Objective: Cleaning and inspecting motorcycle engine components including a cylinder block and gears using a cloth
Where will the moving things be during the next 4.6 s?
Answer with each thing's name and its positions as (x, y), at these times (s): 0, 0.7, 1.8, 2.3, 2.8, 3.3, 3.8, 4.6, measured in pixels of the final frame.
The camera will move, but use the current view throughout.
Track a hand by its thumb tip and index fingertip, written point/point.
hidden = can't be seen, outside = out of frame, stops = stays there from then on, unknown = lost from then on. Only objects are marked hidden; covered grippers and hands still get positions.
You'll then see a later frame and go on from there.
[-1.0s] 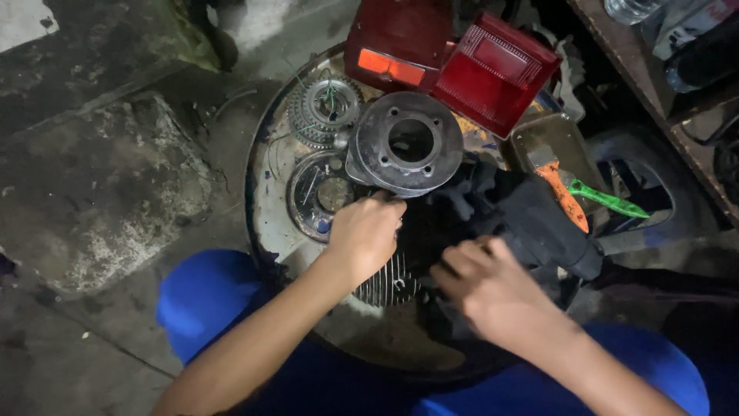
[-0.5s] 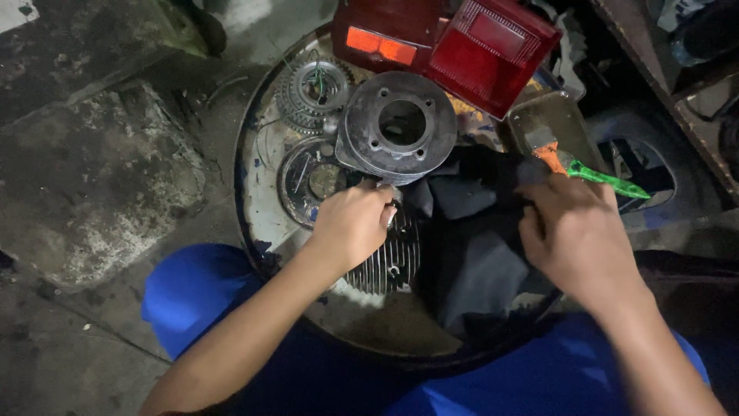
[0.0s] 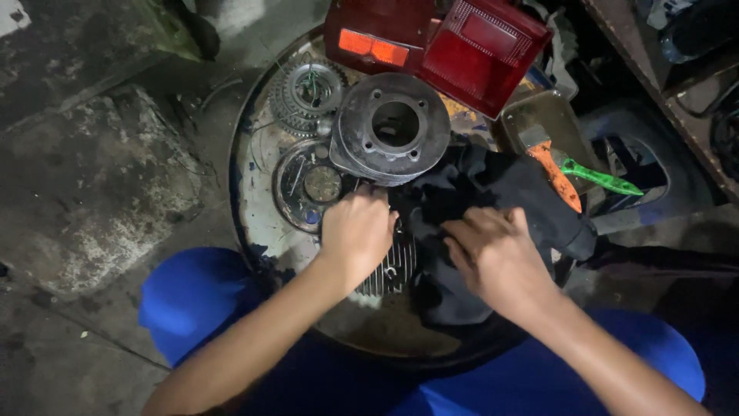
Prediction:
left hand: (391, 221)/(378, 207) (405, 271)/(381, 201) (382, 278)/(370, 206) (383, 272)/(372, 201) (385, 272)/(376, 203) (387, 273)/(376, 207) stops
right hand: (450, 243)/(447, 228) (479, 223)/(478, 210) (450, 239)/(448, 224) (411, 258)/(416, 263) (411, 245)/(431, 269) (410, 256)/(425, 266) (405, 275)/(422, 279) (417, 242)/(422, 243)

